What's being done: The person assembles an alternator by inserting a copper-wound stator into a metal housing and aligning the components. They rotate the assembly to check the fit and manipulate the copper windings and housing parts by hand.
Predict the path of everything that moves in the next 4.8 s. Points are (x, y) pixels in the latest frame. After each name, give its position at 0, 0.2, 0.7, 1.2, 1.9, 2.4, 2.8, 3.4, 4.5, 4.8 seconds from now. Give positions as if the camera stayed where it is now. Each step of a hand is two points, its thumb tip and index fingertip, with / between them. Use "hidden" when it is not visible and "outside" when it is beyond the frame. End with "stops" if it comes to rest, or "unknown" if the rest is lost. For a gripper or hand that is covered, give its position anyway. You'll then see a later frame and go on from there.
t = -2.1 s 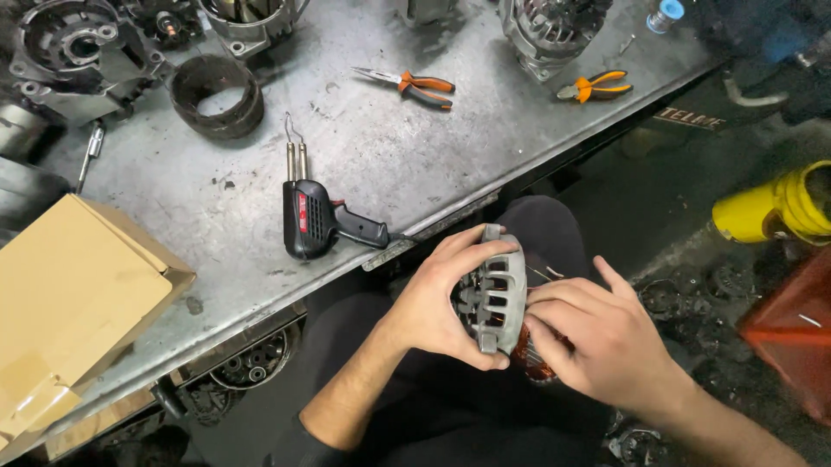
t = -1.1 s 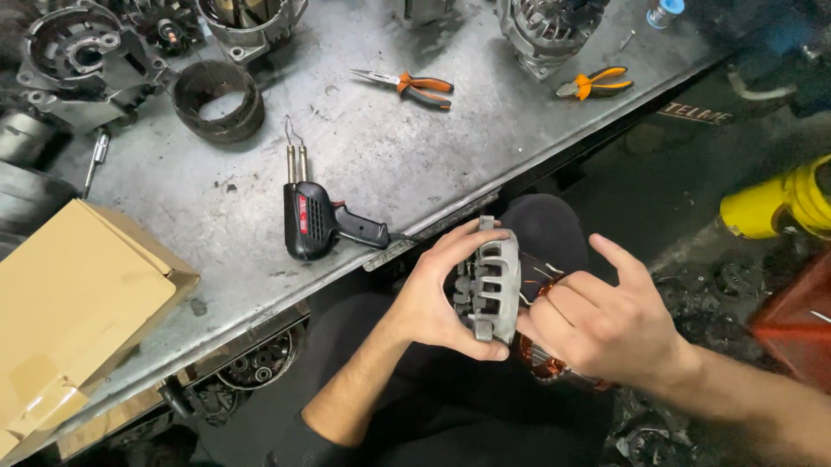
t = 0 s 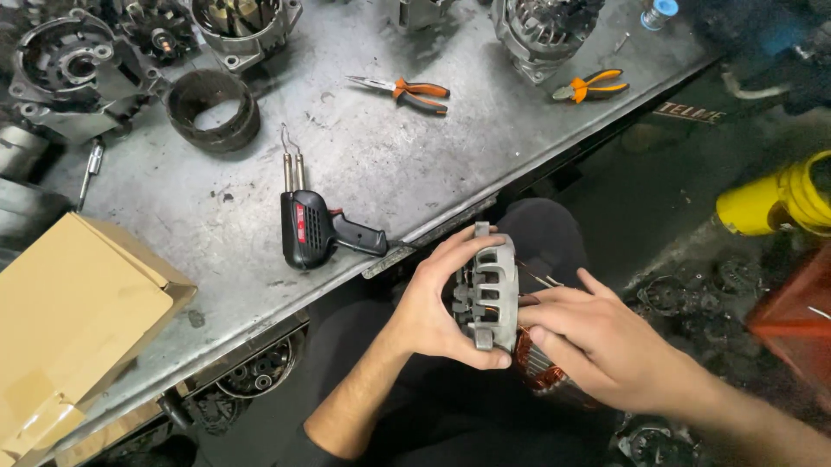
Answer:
grey slotted metal alternator housing: (490, 293) (489, 293) (496, 297) (498, 292) (500, 309) (505, 314) (505, 315) (516, 320) (472, 300) (464, 301)
left hand: (501, 356)/(503, 244) (498, 357)/(504, 246) (502, 365)/(510, 248) (505, 356)/(510, 245) (499, 374)/(516, 258) (488, 381)/(525, 277) (486, 380)/(526, 278) (495, 385)/(541, 291) (469, 366)/(493, 262) (467, 364)/(476, 258)
right hand: (541, 340)/(514, 328) (542, 354)/(514, 326) (545, 335)/(513, 331) (546, 326)/(554, 302) (581, 364)/(553, 335) (583, 373)/(562, 326) (570, 340)/(551, 325) (557, 339)/(560, 348) (501, 406)/(589, 315) (519, 399)/(586, 299)

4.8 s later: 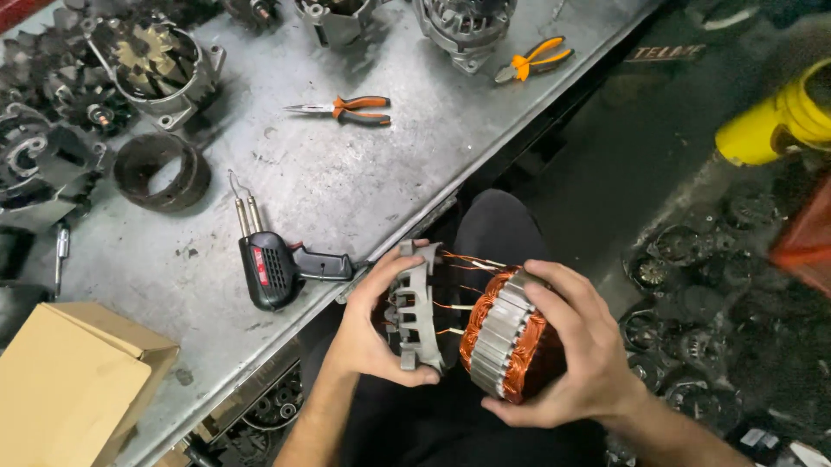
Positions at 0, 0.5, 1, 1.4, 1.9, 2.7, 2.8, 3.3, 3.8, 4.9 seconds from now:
copper-wound stator ring: (506, 335) (506, 338) (508, 337) (506, 338) (504, 338) (492, 340) (493, 342) (495, 344) (491, 342) (488, 343)
right hand: (487, 397)/(526, 286) (485, 398)/(514, 295) (485, 357)/(491, 273) (492, 330)/(469, 279) (487, 331)/(464, 274) (474, 336)/(478, 276) (476, 332)/(472, 276) (480, 332)/(472, 278) (470, 342)/(473, 285) (464, 346)/(474, 285)

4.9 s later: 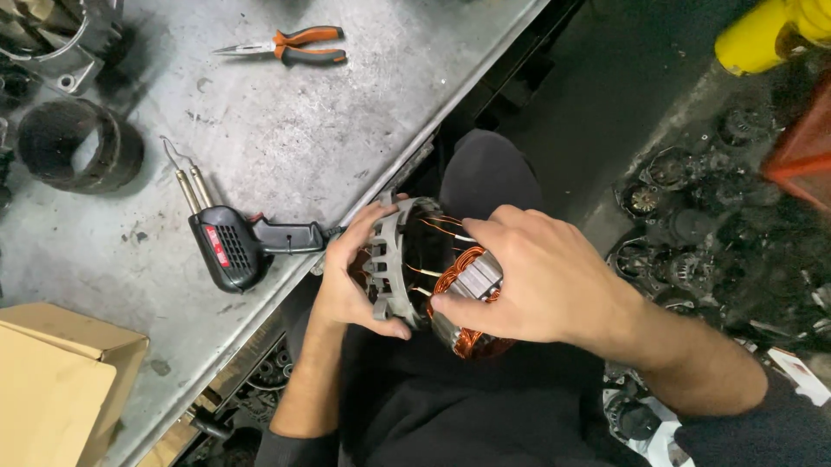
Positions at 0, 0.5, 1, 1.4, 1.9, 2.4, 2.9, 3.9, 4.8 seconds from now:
grey slotted metal alternator housing: (397, 261) (396, 260) (399, 263) (401, 269) (412, 270) (446, 266) (451, 273) stops
copper-wound stator ring: (473, 301) (472, 301) (478, 301) (488, 308) (506, 310) (544, 319) (546, 316) (548, 329) (539, 326)
left hand: (410, 329)/(397, 210) (410, 328)/(395, 211) (411, 331)/(401, 215) (412, 343)/(406, 220) (419, 343)/(418, 223) (444, 350)/(453, 220) (444, 355)/(462, 234) (449, 357)/(470, 246) (446, 354)/(460, 240)
right hand: (446, 307)/(456, 236) (448, 301)/(470, 243) (456, 315)/(452, 239) (505, 359)/(463, 224) (526, 296)/(503, 243) (567, 310)/(539, 243) (559, 303)/(533, 240) (580, 380)/(500, 250) (573, 382)/(513, 263)

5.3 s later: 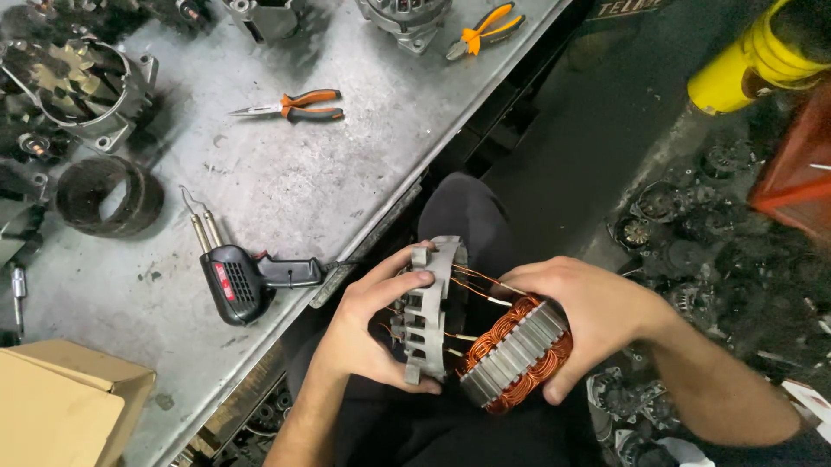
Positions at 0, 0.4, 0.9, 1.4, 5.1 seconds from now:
grey slotted metal alternator housing: (430, 310) (429, 311) (427, 312) (422, 304) (649, 331)
copper-wound stator ring: (515, 354) (515, 356) (515, 356) (515, 337) hidden
left hand: (432, 388)/(434, 277) (433, 389)/(434, 281) (431, 390)/(433, 275) (427, 380)/(421, 262) (639, 372)/(668, 263)
right hand: (554, 404)/(499, 310) (546, 406)/(494, 299) (551, 404)/(496, 301) (545, 378)/(482, 291) (546, 291)/(553, 239)

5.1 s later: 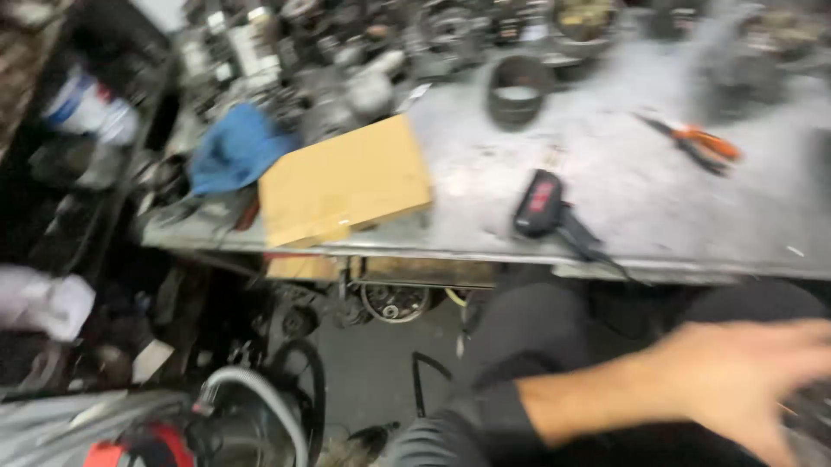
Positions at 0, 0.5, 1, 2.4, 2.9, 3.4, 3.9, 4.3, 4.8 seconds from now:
grey slotted metal alternator housing: (809, 422) hidden hidden (493, 259) (486, 250) (503, 254) (496, 236) stops
copper-wound stator ring: hidden hidden hidden (583, 285) (564, 276) (574, 298) (561, 269) (573, 266) (572, 267)

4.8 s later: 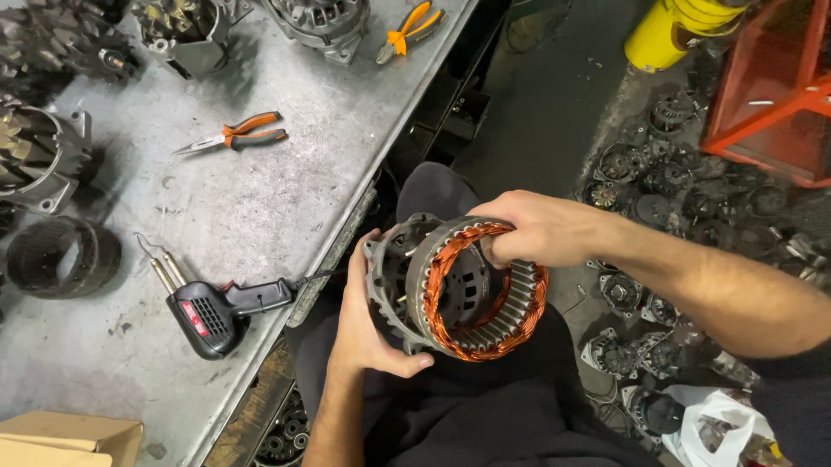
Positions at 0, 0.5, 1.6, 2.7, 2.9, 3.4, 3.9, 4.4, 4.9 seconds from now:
grey slotted metal alternator housing: (403, 285) (408, 286) (440, 290) (438, 294) (435, 290) (442, 290) (470, 278) (506, 243) (466, 260)
copper-wound stator ring: (478, 288) (482, 289) (516, 292) (493, 272) (489, 273) (491, 273) (527, 263) (468, 250) (417, 239)
left hand: (433, 369)/(378, 230) (447, 370)/(384, 235) (450, 368)/(417, 243) (449, 366)/(412, 235) (453, 362)/(403, 228) (453, 364)/(411, 226) (417, 358)/(325, 210) (407, 257)/(414, 217) (370, 240)/(410, 235)
right hand: (500, 265)/(498, 270) (490, 260)/(452, 242) (543, 331)/(535, 239) (494, 331)/(469, 207) (489, 333)/(469, 207) (496, 336)/(462, 206) (529, 316)/(502, 198) (590, 198)/(538, 180) (547, 179)/(498, 147)

